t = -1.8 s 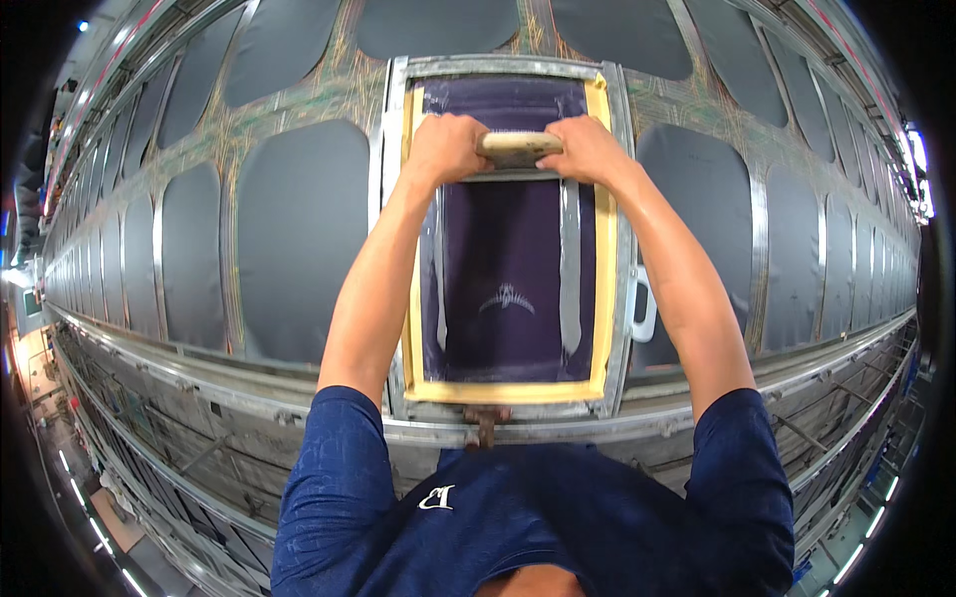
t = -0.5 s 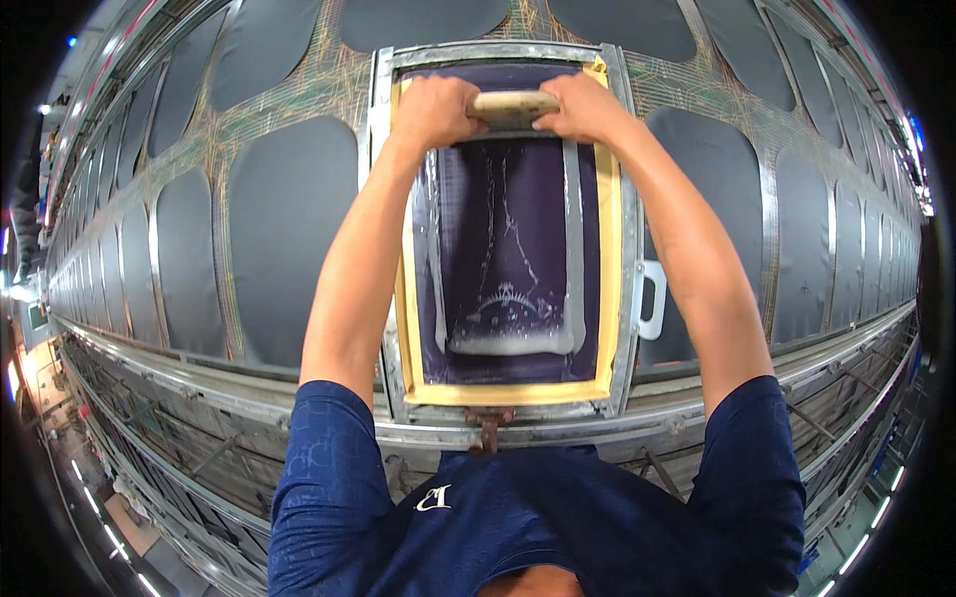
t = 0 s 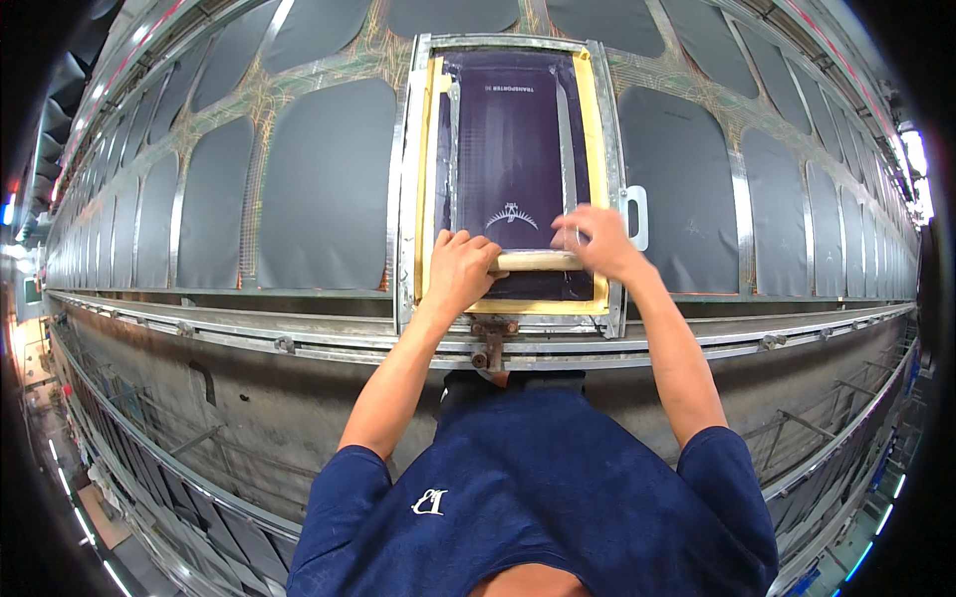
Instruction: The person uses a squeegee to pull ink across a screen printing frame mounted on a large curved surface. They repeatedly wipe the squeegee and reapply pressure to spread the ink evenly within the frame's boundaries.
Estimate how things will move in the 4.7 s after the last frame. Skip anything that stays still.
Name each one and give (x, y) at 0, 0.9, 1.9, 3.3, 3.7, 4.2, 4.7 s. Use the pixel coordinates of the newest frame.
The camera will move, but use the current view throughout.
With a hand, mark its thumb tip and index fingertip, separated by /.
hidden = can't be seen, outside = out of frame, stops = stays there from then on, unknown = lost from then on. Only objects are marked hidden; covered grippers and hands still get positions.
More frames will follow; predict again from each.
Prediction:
wooden-handled squeegee: (523, 261) (326, 259) (336, 84) (351, 69) (342, 104) (326, 258) (313, 260)
metal screen printing frame with purple mesh: (509, 179) (351, 172) (343, 183) (343, 183) (343, 183) (343, 183) (366, 175)
left hand: (495, 272)/(495, 259) (304, 268)/(305, 254) (323, 103)/(318, 95) (332, 86)/(328, 75) (324, 119)/(321, 108) (308, 265)/(302, 257) (293, 269)/(292, 260)
right hand: (556, 241)/(560, 225) (448, 164)/(456, 171) (346, 89)/(359, 69) (369, 78)/(378, 65) (360, 113)/(369, 102) (337, 236)/(356, 211) (440, 155)/(451, 162)

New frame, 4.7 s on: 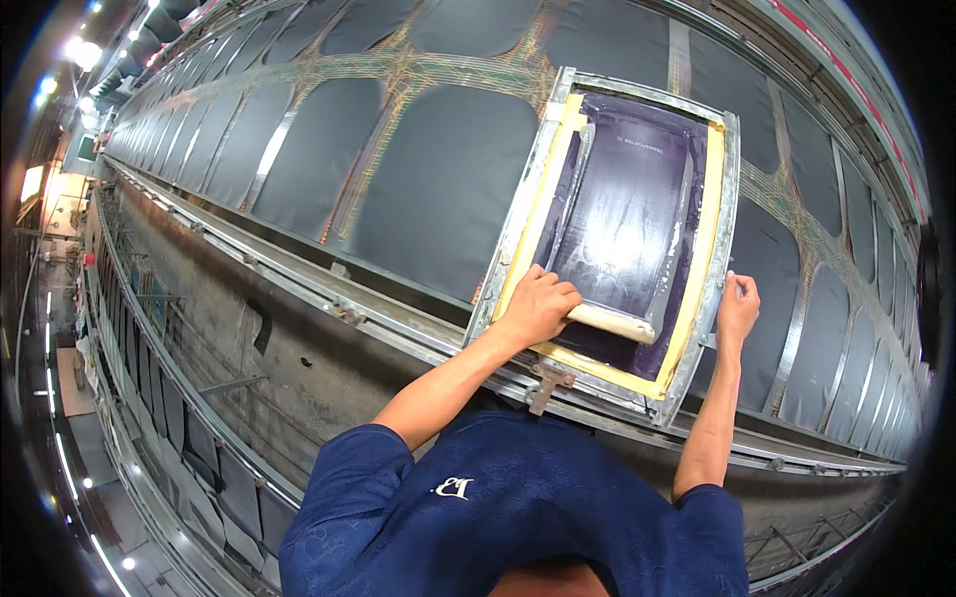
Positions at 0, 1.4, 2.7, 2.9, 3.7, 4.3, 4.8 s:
wooden-handled squeegee: (596, 316) (483, 80) (490, 77) (494, 71) (417, 256) (379, 238) (288, 228)
metal screen printing frame with purple mesh: (621, 233) (458, 183) (458, 183) (458, 183) (458, 183) (445, 165) (356, 147)
left hand: (560, 312)/(568, 304) (461, 91)/(462, 79) (469, 87)/(471, 72) (474, 82)/(476, 68) (390, 255)/(394, 245) (354, 243)/(361, 230) (272, 229)/(275, 223)
right hand: (729, 273)/(728, 280) (497, 89)/(512, 78) (506, 95)/(519, 87) (507, 90)/(518, 81) (486, 212)/(508, 208) (530, 184)/(537, 194) (400, 160)/(409, 167)

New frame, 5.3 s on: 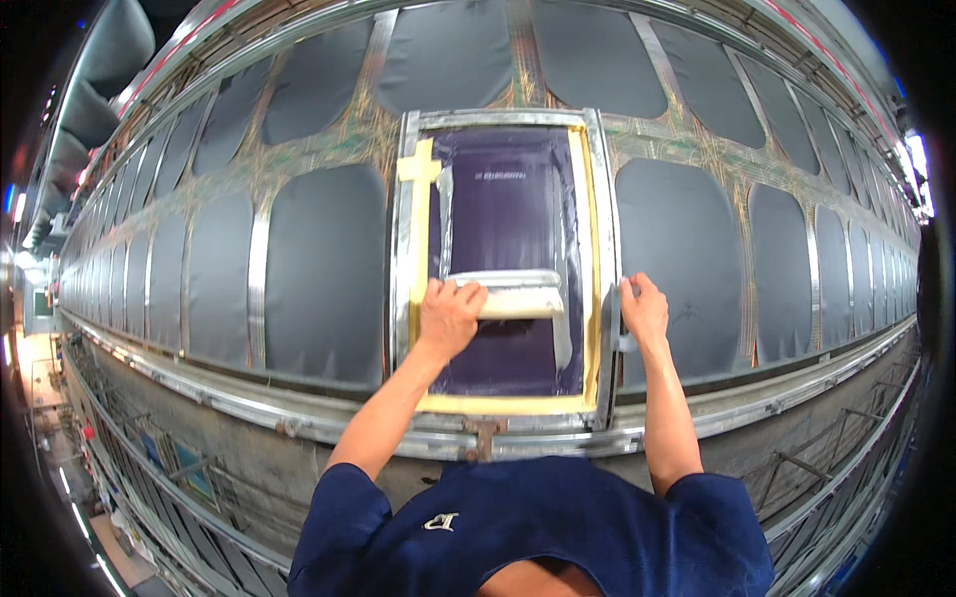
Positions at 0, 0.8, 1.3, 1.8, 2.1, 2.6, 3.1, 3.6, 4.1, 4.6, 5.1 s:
wooden-handled squeegee: (503, 300) (509, 228) (512, 276) (507, 143) (514, 244) (517, 364) (467, 365) (365, 392) (359, 346) stops
metal screen printing frame with purple mesh: (503, 263) (504, 263) (504, 263) (504, 263) (504, 263) (513, 260) (465, 250) (379, 251) (388, 252) stops
left hand: (469, 305)/(481, 294) (484, 246)/(480, 231) (482, 286)/(483, 275) (488, 160)/(480, 144) (491, 260)/(485, 248) (483, 369)/(491, 358) (429, 371)/(437, 363) (333, 404)/(341, 391) (325, 358)/(335, 338) (321, 359)/(330, 342) (318, 356)/(326, 338)
right hand: (623, 282)/(629, 283) (535, 244)/(548, 233) (548, 287)/(552, 276) (531, 158)/(540, 145) (543, 257)/(550, 245) (645, 269)/(655, 265) (604, 259)/(603, 267) (486, 267)/(494, 273) (525, 255)/(536, 243) (655, 229)/(691, 219) (591, 224)/(629, 202)

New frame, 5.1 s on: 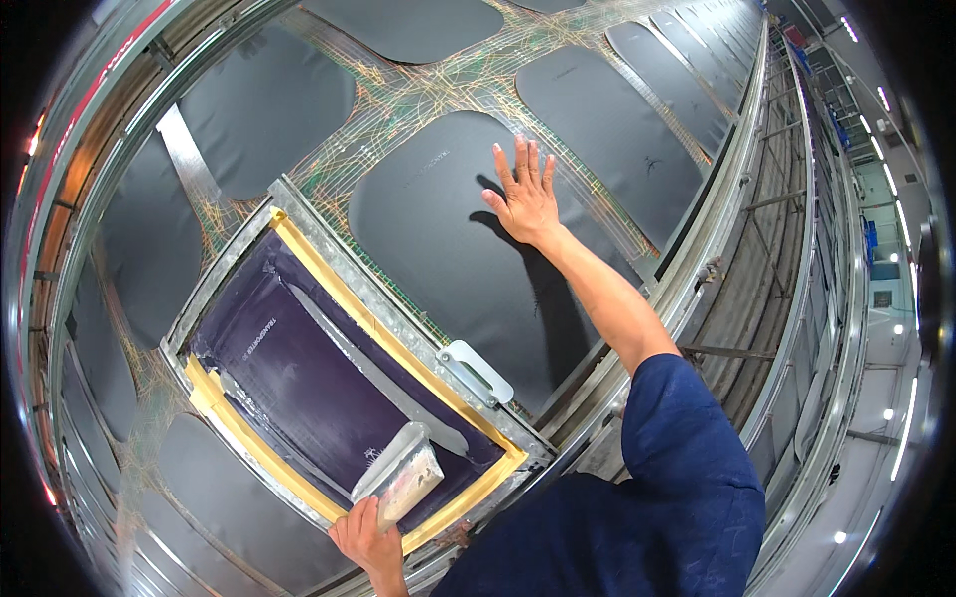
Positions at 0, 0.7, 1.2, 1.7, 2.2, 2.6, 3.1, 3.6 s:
wooden-handled squeegee: (399, 484) (396, 478) (404, 480) (246, 323) (263, 329) (425, 474) (239, 293) (370, 427)
left hand: (381, 516)/(373, 499) (379, 514)/(371, 498) (388, 510)/(381, 493) (241, 352)/(231, 344) (261, 363)/(248, 348) (407, 495)/(403, 487) (235, 323)/(220, 312) (353, 454)/(347, 448)
right hand: (482, 195)/(498, 148) (492, 165)/(509, 127) (435, 331)/(447, 331) (344, 296)/(342, 262) (288, 327)/(290, 298) (460, 454)/(439, 450) (268, 283)/(267, 263) (405, 408)/(394, 398)

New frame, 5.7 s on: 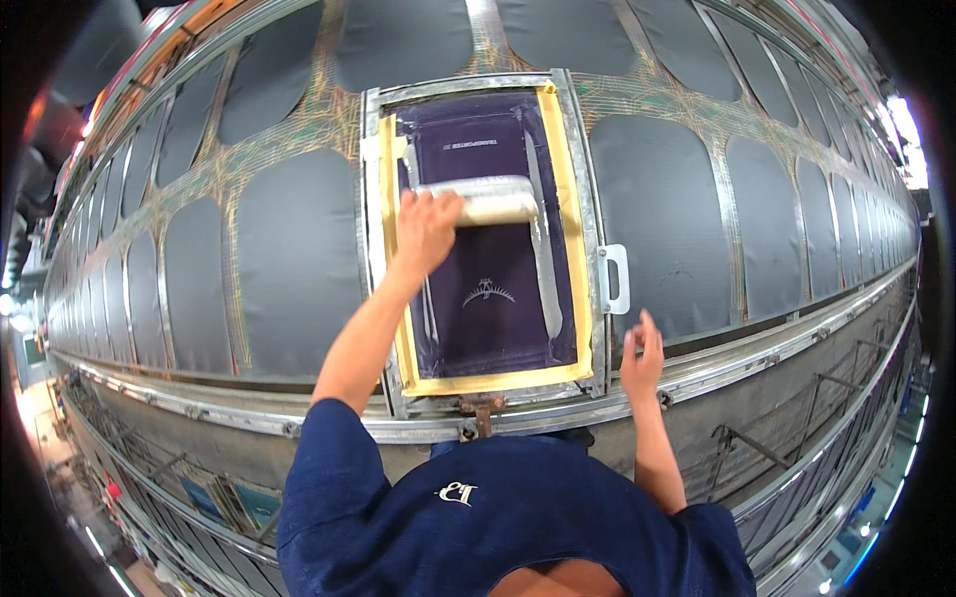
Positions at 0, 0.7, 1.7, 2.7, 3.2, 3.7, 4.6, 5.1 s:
wooden-handled squeegee: (476, 206) (475, 281) (483, 256) (388, 225) (444, 213) (450, 175) (475, 150) (499, 333)
left hand: (443, 214)/(457, 203) (445, 292)/(456, 271) (464, 238)/(494, 246) (403, 272)/(383, 270) (445, 238)/(431, 235) (443, 195)/(429, 188) (449, 167)/(436, 157) (463, 339)/(466, 331)
right hand: (629, 335)/(641, 313) (615, 380)/(625, 362) (610, 386)/(620, 369) (631, 365)/(631, 354) (634, 363)/(634, 355) (648, 295)/(648, 282) (509, 163)/(517, 151) (537, 334)/(540, 319)

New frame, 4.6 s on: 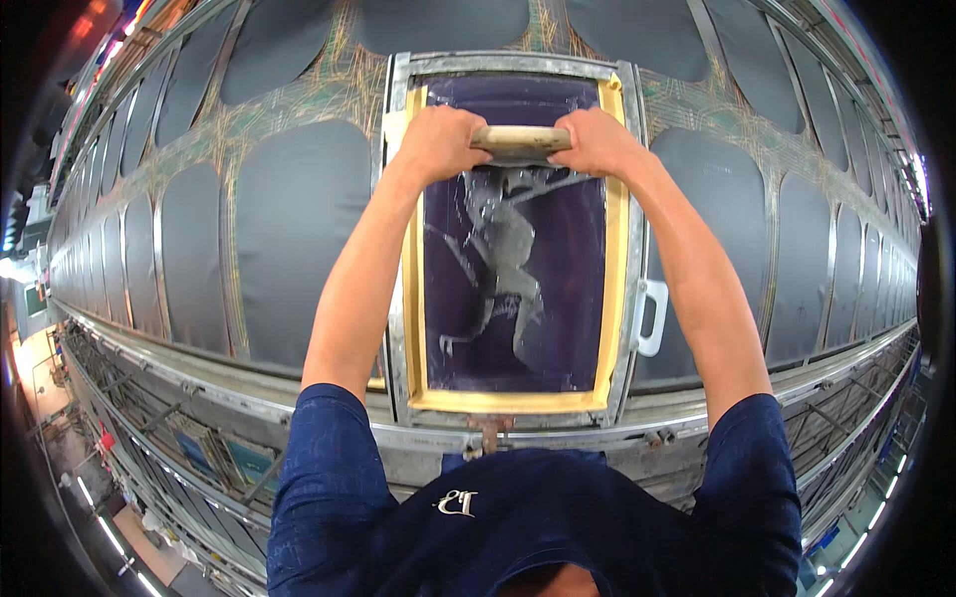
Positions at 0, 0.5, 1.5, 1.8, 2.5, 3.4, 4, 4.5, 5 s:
wooden-handled squeegee: (518, 142) (518, 351) (524, 158) (517, 352) (490, 360) (309, 333) (296, 121) (308, 152) (313, 317)
metal screen printing frame with purple mesh: (515, 239) (515, 239) (515, 239) (515, 239) (501, 218) (336, 235) (326, 238) stops
left hand: (485, 158)/(472, 144) (478, 354)/(483, 347) (491, 171)/(480, 157) (474, 353)/(483, 343) (440, 363)/(448, 354) (281, 333)/(285, 328) (280, 142)/(272, 131) (289, 176)/(284, 161) (291, 322)/(285, 313)
right hand: (556, 163)/(567, 150) (557, 356)/(564, 342) (563, 178)/(570, 167) (553, 355)/(561, 335) (648, 244)/(651, 251) (436, 253)/(450, 257) (309, 136)/(325, 108) (328, 170)/(342, 148) (341, 324)/(343, 310)

